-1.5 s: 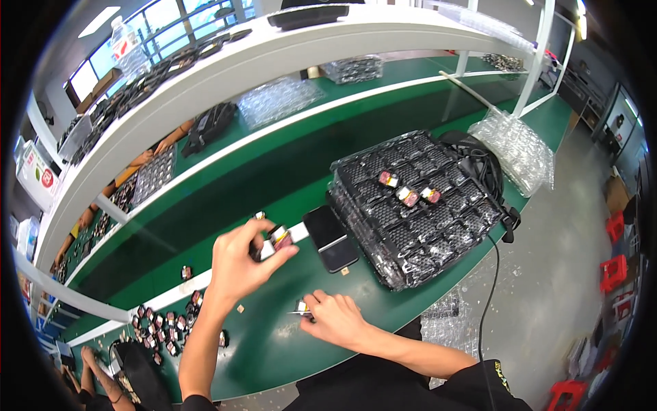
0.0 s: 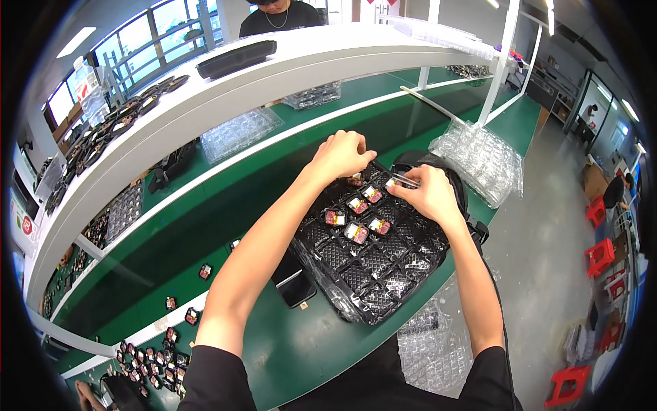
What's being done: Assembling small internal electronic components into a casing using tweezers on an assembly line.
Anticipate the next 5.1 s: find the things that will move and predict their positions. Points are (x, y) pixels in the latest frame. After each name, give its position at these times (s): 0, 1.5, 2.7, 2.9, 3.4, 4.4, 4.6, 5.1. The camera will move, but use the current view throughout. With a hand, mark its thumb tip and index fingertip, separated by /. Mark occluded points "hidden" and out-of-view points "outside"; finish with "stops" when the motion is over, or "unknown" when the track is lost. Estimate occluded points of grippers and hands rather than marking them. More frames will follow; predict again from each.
metal tweezers: (404, 180) hidden hidden hidden hidden (272, 294) (268, 298) (256, 307)
black casing with red circuit board: hidden (102, 337) (102, 337) (102, 337) (131, 338) (228, 328) (225, 339) (229, 335)
left hand: (374, 158)/(361, 158) (237, 262)/(234, 255) (170, 338)/(166, 336) (128, 328)/(121, 321) (116, 330)/(106, 322) (244, 342)/(235, 317) (234, 344)/(222, 317) (238, 350)/(217, 321)
right hand: (394, 192)/(409, 182) (304, 343)/(305, 337) (284, 336)/(290, 331) (283, 334)/(288, 330) (289, 329)/(296, 329) (271, 301)/(266, 299) (263, 295)/(264, 306) (258, 313)/(259, 313)

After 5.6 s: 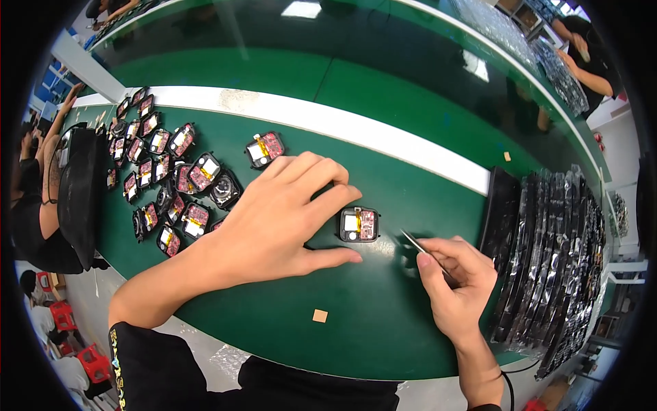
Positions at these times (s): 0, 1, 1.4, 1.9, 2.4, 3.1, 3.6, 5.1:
metal tweezers: (428, 256) (400, 263) (395, 258) (388, 256) (386, 260) (394, 261) (432, 231) (424, 244)
black casing with red circuit board: (358, 224) (361, 256) (360, 252) (358, 254) (352, 257) (349, 255) (335, 232) hidden
left hand: (347, 253)/(355, 195) (340, 283)/(368, 233) (342, 282)/(365, 227) (341, 280)/(362, 230) (331, 281)/(356, 235) (329, 284)/(352, 238) (322, 249)/(342, 213) (268, 170)/(270, 131)
right hand: (417, 254)/(422, 241) (400, 267)/(401, 254) (403, 268)/(405, 251) (398, 266)/(400, 250) (397, 268)/(396, 256) (401, 268)/(403, 256) (426, 229)/(428, 215) (418, 242)/(419, 232)

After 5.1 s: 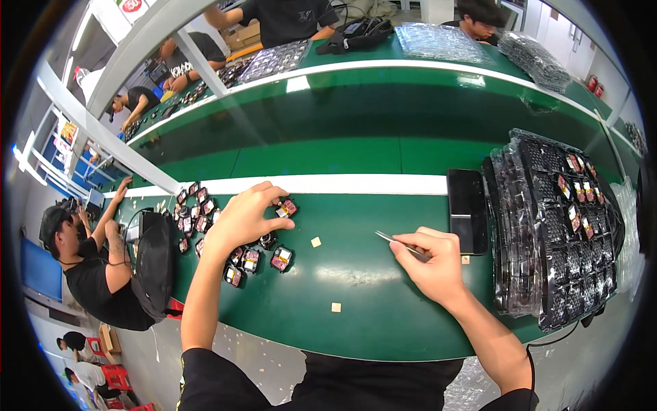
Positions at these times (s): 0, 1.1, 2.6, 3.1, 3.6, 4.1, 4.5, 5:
metal tweezers: (401, 245) (397, 258) (391, 267) (383, 271) (379, 267) (376, 271) stops
black casing with red circuit board: (285, 208) (362, 259) (358, 267) (360, 271) (359, 268) (356, 272) stops
left hand: (291, 223)/(287, 199) (343, 278)/(352, 255) (352, 289)/(361, 256) (350, 298)/(359, 258) (349, 297)/(355, 255) (345, 300)/(352, 260) (345, 302)/(353, 262) (346, 301)/(352, 267)
right hand: (396, 244)/(396, 237) (395, 261)/(396, 249) (391, 269)/(387, 258) (392, 275)/(389, 265) (390, 274)/(387, 262) (389, 277)/(381, 265) (391, 280)/(382, 267) (390, 283)/(384, 271)

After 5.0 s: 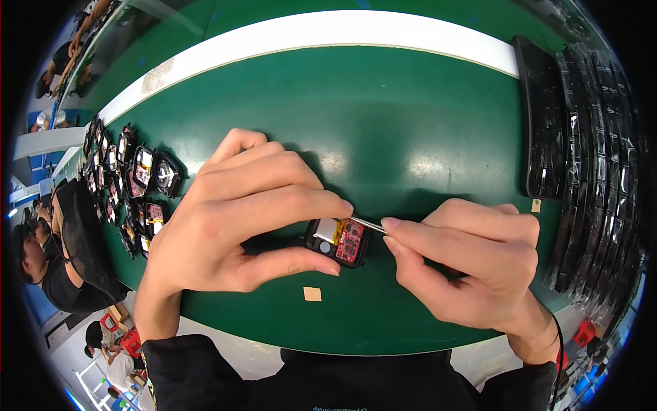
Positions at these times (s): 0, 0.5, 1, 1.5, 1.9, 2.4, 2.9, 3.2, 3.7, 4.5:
metal tweezers: (381, 228) (432, 186) (408, 134) (399, 163) (412, 158) (423, 152) (434, 162) (436, 148) (442, 174) (440, 173)
black casing with red circuit board: (338, 239) (341, 240) (591, 370) hidden hidden hidden hidden hidden hidden hidden
black casing with red circuit board: (195, 210) (195, 210) (195, 210) (195, 210) (195, 210) (209, 208) (292, 241) (165, 304) (165, 304) (308, 206)
left hand: (324, 282)/(328, 210) (324, 253)/(338, 200) (444, 286)/(481, 124) unknown
right hand: (404, 239)/(398, 225) (429, 188)/(426, 168) (409, 145)/(404, 134) (386, 159)/(390, 160) (414, 165)/(404, 157) (416, 156)/(418, 144) (424, 161)/(424, 149) (433, 156)/(435, 139) (431, 173)/(432, 155) (432, 174)/(433, 154)

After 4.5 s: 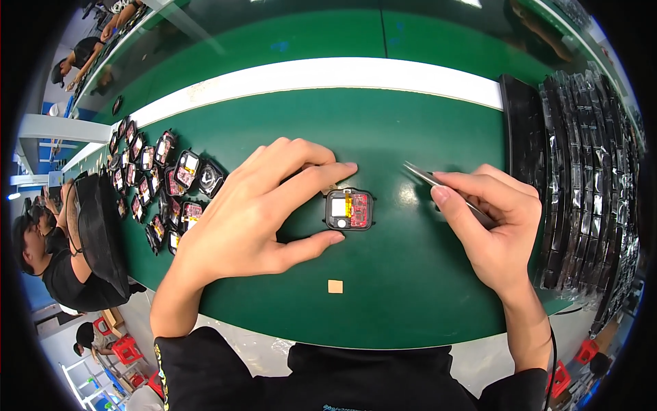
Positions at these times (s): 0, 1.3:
metal tweezers: (446, 190) (394, 219)
black casing with red circuit board: (349, 210) (363, 222)
left hand: (333, 244)/(350, 180) (346, 265)/(350, 199)
right hand: (439, 191)/(440, 175) (412, 233)/(406, 212)

